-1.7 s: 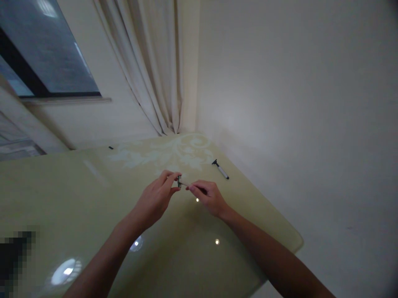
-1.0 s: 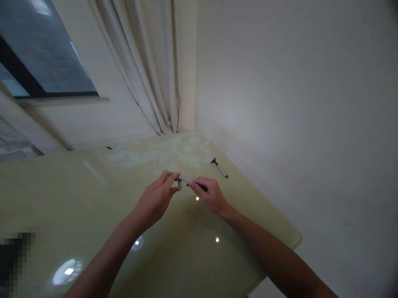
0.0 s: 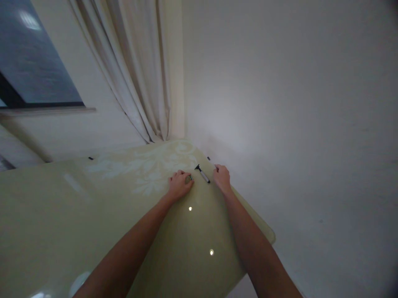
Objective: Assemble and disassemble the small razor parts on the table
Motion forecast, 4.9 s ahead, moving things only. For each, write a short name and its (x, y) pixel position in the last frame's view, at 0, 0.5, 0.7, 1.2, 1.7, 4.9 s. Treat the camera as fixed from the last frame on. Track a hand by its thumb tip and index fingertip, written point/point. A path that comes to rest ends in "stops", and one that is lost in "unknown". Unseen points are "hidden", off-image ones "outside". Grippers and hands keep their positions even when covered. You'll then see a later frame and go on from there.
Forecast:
black and silver razor handle: (204, 175) (204, 175) (204, 175) (202, 173) (146, 194) (139, 198)
white toothbrush with dark bristles: (215, 166) (210, 171) (210, 172) (152, 193) stops
razor blade cartridge: (190, 177) (191, 178) (191, 178) (127, 197) (130, 197) (131, 197)
razor blade cartridge: (197, 166) (197, 166) (197, 166) (197, 167) (141, 184) (133, 187)
left hand: (193, 181)/(191, 176) (193, 181)/(189, 175) (192, 180)/(189, 177) (129, 200)/(128, 196) stops
right hand: (217, 169)/(213, 167) (213, 173)/(212, 170) (212, 171)/(214, 169) (205, 174)/(206, 176) (151, 194)/(152, 197) unknown

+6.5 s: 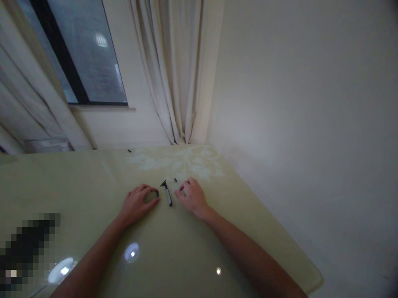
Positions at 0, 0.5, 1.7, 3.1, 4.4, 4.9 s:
black and silver razor handle: (169, 195) (169, 195) (164, 194) (225, 187) (201, 189) (206, 196)
razor blade cartridge: (157, 195) (156, 194) (156, 193) (156, 193) (179, 189) (193, 197)
razor blade cartridge: (164, 183) (164, 183) (160, 183) (199, 189) (217, 183) (217, 183)
left hand: (158, 197)/(157, 192) (157, 197)/(156, 193) (167, 200)/(161, 209) (202, 193)/(200, 183) (176, 193)/(180, 184) (190, 201)/(192, 189)
right hand: (176, 190)/(180, 190) (171, 190)/(177, 193) (173, 187)/(180, 195) (223, 175)/(218, 181) (190, 187)/(191, 191) (192, 200)/(193, 199)

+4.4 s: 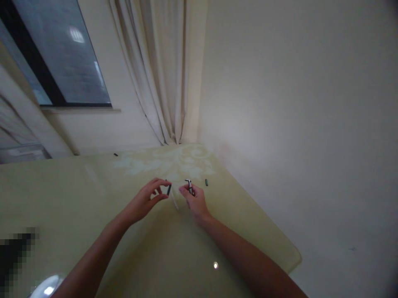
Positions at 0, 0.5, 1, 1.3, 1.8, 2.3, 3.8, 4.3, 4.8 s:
black and silver razor handle: (191, 188) (195, 195) (193, 204) (196, 193) (193, 198) (193, 197) (193, 199) (192, 195) (220, 179)
razor blade cartridge: (169, 190) (184, 196) (183, 202) (178, 191) (178, 192) (179, 193) (180, 194) (178, 189) (212, 174)
left hand: (167, 194)/(171, 185) (181, 200)/(183, 189) (184, 202)/(185, 204) (178, 199)/(180, 189) (179, 200)/(179, 187) (179, 201)/(179, 188) (182, 202)/(181, 192) (180, 195)/(179, 187) (176, 206)/(181, 208)
right hand: (180, 187)/(182, 191) (183, 199)/(184, 198) (184, 206)/(183, 200) (191, 193)/(186, 194) (187, 197)/(182, 200) (188, 197)/(182, 200) (186, 199)/(180, 198) (185, 197)/(183, 198) (217, 176)/(216, 180)

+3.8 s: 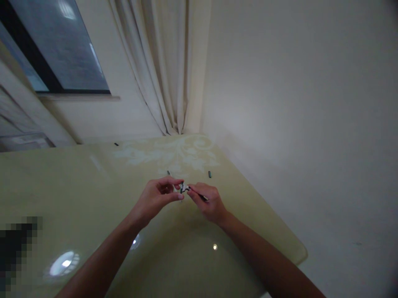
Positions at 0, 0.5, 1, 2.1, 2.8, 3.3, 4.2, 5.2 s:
black and silver razor handle: (196, 193) (195, 189) (224, 171) hidden hidden (221, 176) stops
white toothbrush with dark bristles: (175, 187) (175, 187) (173, 183) (227, 173) (218, 174) (200, 184) (200, 184) (197, 186)
razor blade cartridge: (182, 187) (180, 182) (216, 166) stops
razor blade cartridge: (210, 174) (210, 174) (210, 174) (207, 173) (198, 184) (186, 189) (187, 191) (188, 200)
left hand: (184, 195)/(183, 184) (182, 188)/(181, 180) (178, 198)/(183, 199) (206, 176)/(207, 172) (198, 187)/(196, 182) (189, 192)/(182, 186) (186, 195)/(188, 193) (193, 208)/(193, 194)
right hand: (188, 192)/(183, 191) (188, 191)/(185, 191) (220, 168)/(220, 172) (216, 165)/(214, 172) (208, 169)/(204, 173) (188, 189)/(189, 193) (190, 187)/(191, 191) (185, 195)/(187, 198)

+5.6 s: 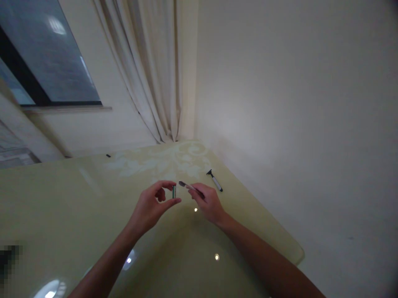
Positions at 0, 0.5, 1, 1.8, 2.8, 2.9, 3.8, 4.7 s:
white toothbrush with dark bristles: (195, 191) (186, 196) (186, 194) (187, 197) (191, 189) (190, 189) stops

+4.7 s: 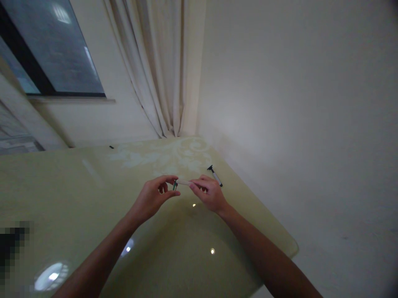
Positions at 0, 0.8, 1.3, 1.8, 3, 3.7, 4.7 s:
black and silver razor handle: (216, 177) (216, 177) (216, 177) (216, 177) (171, 184) (159, 188) (156, 190)
white toothbrush with dark bristles: (191, 185) (224, 167) (224, 172) (224, 173) (227, 176) (224, 171) (166, 190)
razor blade cartridge: (210, 167) (210, 167) (210, 167) (210, 167) (165, 178) (154, 176) (151, 179)
razor blade cartridge: (175, 185) (198, 188) (204, 174) (203, 174) (146, 190) (142, 190) (140, 191)
left hand: (180, 190)/(178, 180) (200, 190)/(195, 183) (206, 177)/(202, 172) (204, 178)/(201, 172) (148, 193)/(149, 186) (143, 193)/(143, 187) (162, 197)/(158, 195)
right hand: (190, 186)/(186, 184) (224, 166)/(220, 169) (225, 173)/(223, 172) (222, 171)/(223, 170) (173, 188)/(173, 186) (224, 173)/(221, 169) (171, 176)/(171, 176)

